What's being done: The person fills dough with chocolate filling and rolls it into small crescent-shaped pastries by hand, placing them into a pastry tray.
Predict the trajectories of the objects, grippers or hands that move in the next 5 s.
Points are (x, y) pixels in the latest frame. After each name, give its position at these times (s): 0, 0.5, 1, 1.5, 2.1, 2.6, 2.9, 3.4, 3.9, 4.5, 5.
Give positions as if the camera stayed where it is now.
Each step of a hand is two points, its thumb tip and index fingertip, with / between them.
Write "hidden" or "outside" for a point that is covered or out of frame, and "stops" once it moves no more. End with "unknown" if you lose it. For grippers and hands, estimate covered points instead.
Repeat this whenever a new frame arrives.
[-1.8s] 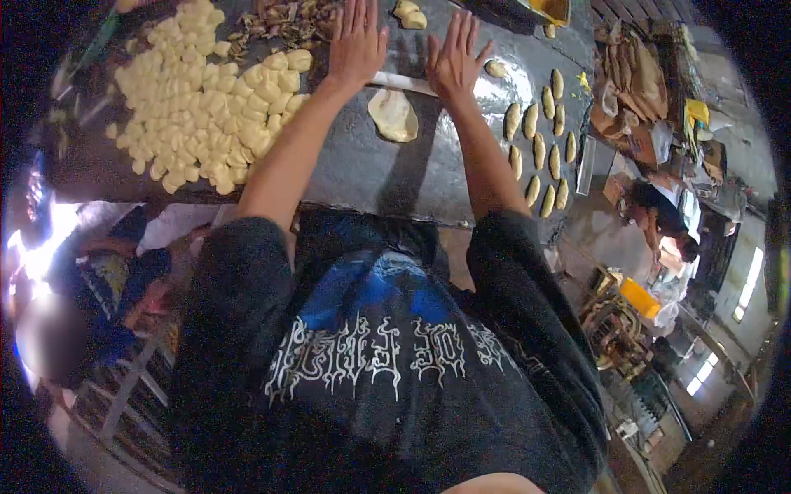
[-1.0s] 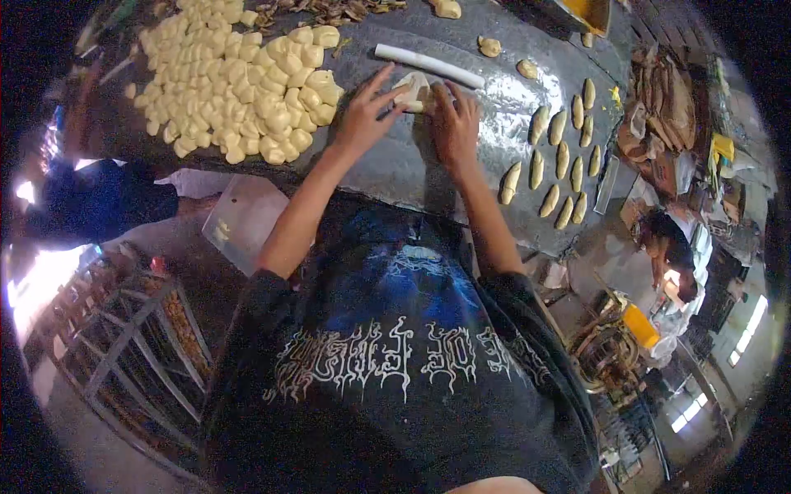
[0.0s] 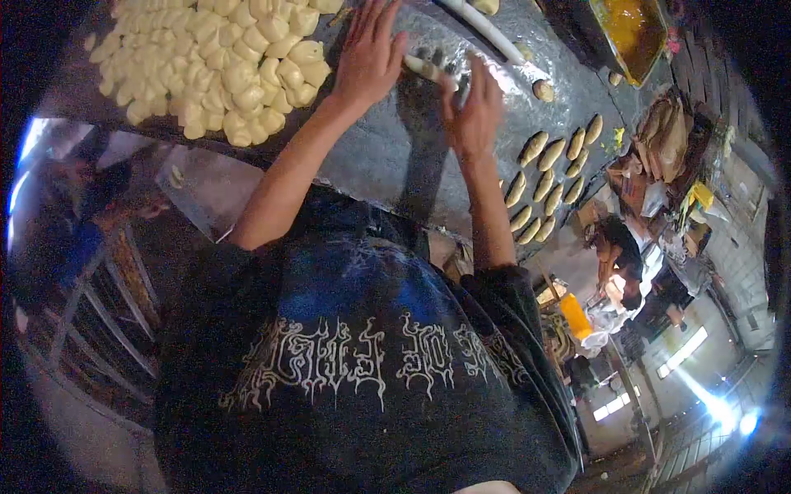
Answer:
filled dough piece: (428, 70) (510, 93) (520, 134) stops
pale dough piece: (486, 5) (486, 5) (486, 5) outside (535, 48) (484, 233) (523, 292) (539, 276) (652, 39) outside (470, 54)
pale dough piece: outside outside outside outside (515, 29) (481, 44) outside outside stops
left hand: (407, 37)/outside (378, 120)/(374, 92) (384, 110)/(387, 85) (356, 67)/(368, 58) (377, 96)/(385, 84) (516, 64)/(521, 75) outside (560, 320)/(583, 302) unknown
right hand: (446, 76)/(471, 48) (514, 107)/(525, 105) (508, 148)/(542, 139) outside (549, 43)/(537, 29) (493, 232)/(473, 207) (512, 304)/(533, 275) (529, 237)/(538, 199) (705, 83)/outside unknown

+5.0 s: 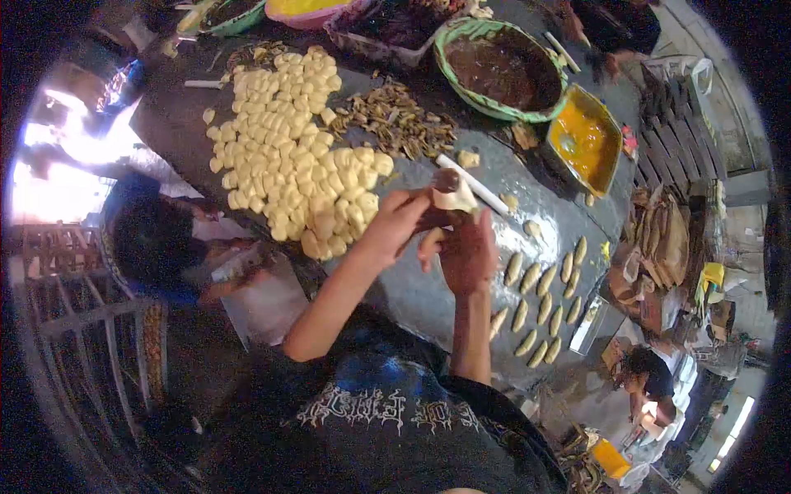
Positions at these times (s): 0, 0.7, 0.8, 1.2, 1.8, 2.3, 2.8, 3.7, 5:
white rolling pin: (473, 184) (473, 184) (473, 184) (473, 184) (473, 184) (473, 184) (473, 184) (473, 184) (429, 259)
pale dough piece: (452, 191) (328, 199) (296, 185) (263, 146) (294, 105) (436, 260) (501, 427) (425, 261) (422, 265)
brown banana slice: hidden hidden hidden hidden (271, 94) (432, 296) hidden hidden hidden
left hand: (430, 193)/(449, 213) (313, 212)/(319, 183) (279, 194)/(290, 170) (244, 156)/(259, 137) (269, 117)/(300, 94) (384, 288)/(448, 222) (499, 432)/(499, 391) (424, 256)/(425, 231) (421, 241)/(422, 212)
right hand: (489, 209)/(436, 196) (381, 214)/(378, 192) (374, 159)/(373, 142) (356, 102)/(357, 95) (288, 99)/(279, 81) (451, 328)/(431, 343) (510, 416)/(572, 394) (443, 264)/(457, 266) (438, 264)/(455, 243)

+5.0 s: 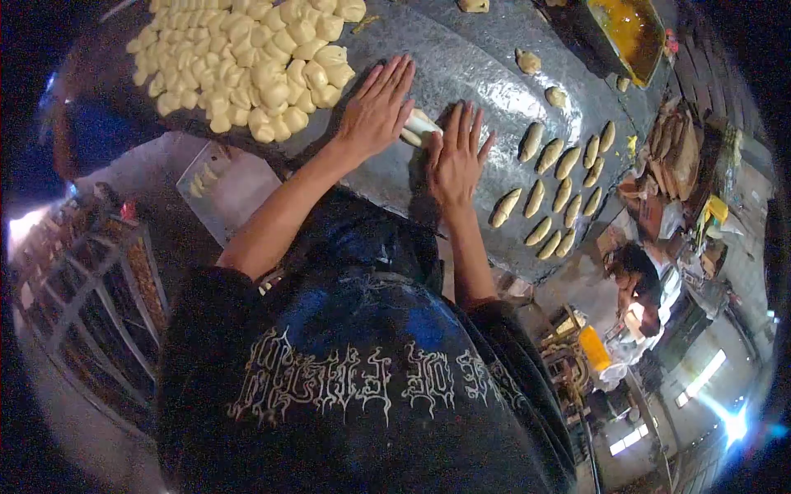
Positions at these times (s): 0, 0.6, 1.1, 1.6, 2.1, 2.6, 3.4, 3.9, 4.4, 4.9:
white rolling pin: (423, 123) (481, 30) stops
pale dough piece: (414, 132) (422, 113) (420, 103) (435, 82) (484, 84) (512, 138) stops
pale dough piece: (473, 4) (473, 4) (473, 4) (473, 4) (473, 4) (473, 4) (450, 45) (498, 249) (559, 43) outside
left hand: (412, 101)/(411, 63) (414, 111)/(427, 90) (404, 136)/(421, 108) (435, 55)/(434, 18) (384, 118)/(375, 85) (384, 124)/(371, 91) (399, 32)/outside (537, 280)/(539, 273) (463, 97)/(455, 1) (351, 2)/outside
right hand: (436, 132)/(459, 104) (436, 142)/(441, 119) (432, 141)/(443, 117) (442, 80)/(479, 57) (482, 101)/(497, 92) (505, 146)/(536, 137) (447, 50)/(464, 32) (542, 255)/(532, 231) (574, 41)/(545, 45) outside

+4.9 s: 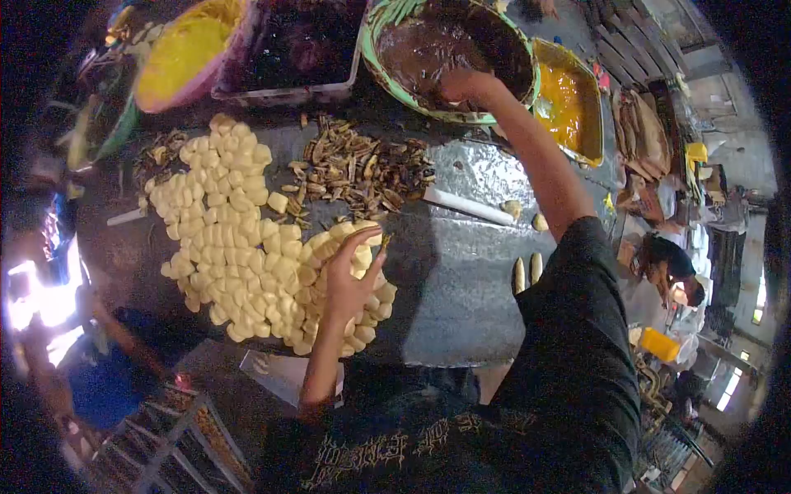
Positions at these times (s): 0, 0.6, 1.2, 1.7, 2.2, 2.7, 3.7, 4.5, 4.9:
white rolling pin: (470, 206) (470, 206) (470, 206) (470, 206) (470, 206) (470, 206) (470, 206) (470, 206) (458, 267)
pale dough piece: (450, 89) (509, 195) (496, 320) (347, 294) (349, 267) (493, 324) (501, 351) (453, 307) (451, 308)
brown banana slice: hidden hidden hidden (392, 216) (390, 220) (523, 414) hidden hidden hidden
left hand: (383, 255)/(378, 230) (462, 265)/(467, 245) (470, 347)/(487, 332) (332, 328)/(332, 292) (322, 300)/(332, 258) (452, 371)/(500, 334) (507, 374)/(503, 361) (450, 305)/(449, 300) (428, 314)/(421, 297)
right hand: (426, 93)/(430, 86) (573, 197)/(525, 213) (506, 364)/(507, 341) (407, 224)/(405, 212) (409, 236)/(409, 222) (518, 426)/(539, 431) (518, 372)/(517, 361) (486, 268)/(497, 256) (484, 284)/(478, 270)

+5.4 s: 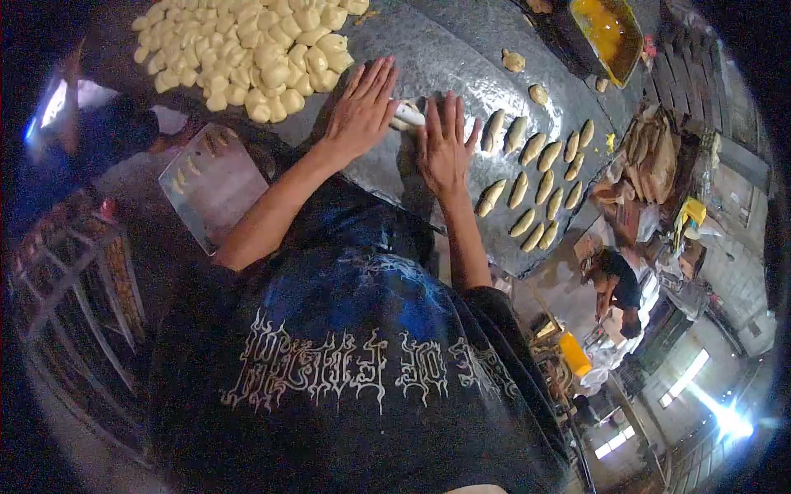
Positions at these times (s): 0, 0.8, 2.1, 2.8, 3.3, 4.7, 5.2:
white rolling pin: (412, 116) outside stops
pale dough piece: (403, 122) (415, 94) (432, 49) (517, 89) (564, 121) stops
pale dough piece: (513, 61) (513, 61) (513, 61) (513, 61) (510, 58) (509, 256) (601, 98)
left hand: (397, 101)/(397, 68) (390, 130)/(403, 115) (414, 15)/outside (378, 134)/(394, 124) (387, 111)/(391, 88) (553, 297)/(547, 276) (500, 111)/(517, 27)
right hand: (426, 128)/(432, 99) (404, 144)/(411, 118) (452, 32)/(475, 15) (647, 137)/(651, 131) (511, 69)/(511, 52) (537, 241)/(516, 191) (600, 104)/(572, 79)

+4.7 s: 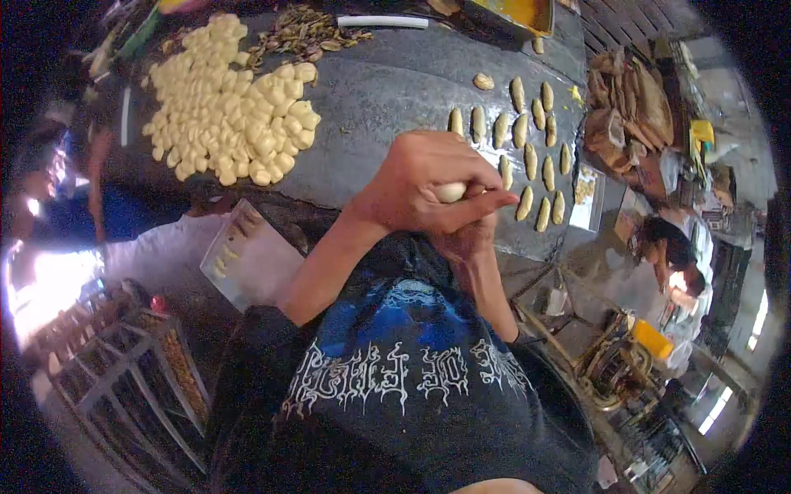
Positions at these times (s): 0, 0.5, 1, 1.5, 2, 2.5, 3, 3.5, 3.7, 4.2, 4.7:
pale dough piece: (450, 191) (464, 33) outside outside outside (378, 100) (275, 55) (254, 46) (252, 39) (235, 54) (291, 73)
brown banana slice: hidden hidden hidden hidden hidden hidden hidden hidden hidden (311, 10) (232, 84)
left hand: (503, 205)/(489, 189) (383, 87)/(365, 29) (342, 120)/(349, 113) (306, 70)/(313, 64) (356, 57)/(354, 52) (348, 104)/(360, 100) (249, 70)/(260, 51) (227, 56)/(249, 42) (222, 52)/(245, 36) (197, 89)/(217, 45) (239, 112)/(276, 45)
right hand: (473, 169)/(439, 141) (462, 38)/(444, 38) outside outside outside (373, 131)/(370, 110) (300, 49)/(290, 46) (336, 15)/(332, 13) (336, 17)/(331, 12) (310, 10)/(315, 5) (304, 92)/(254, 64)

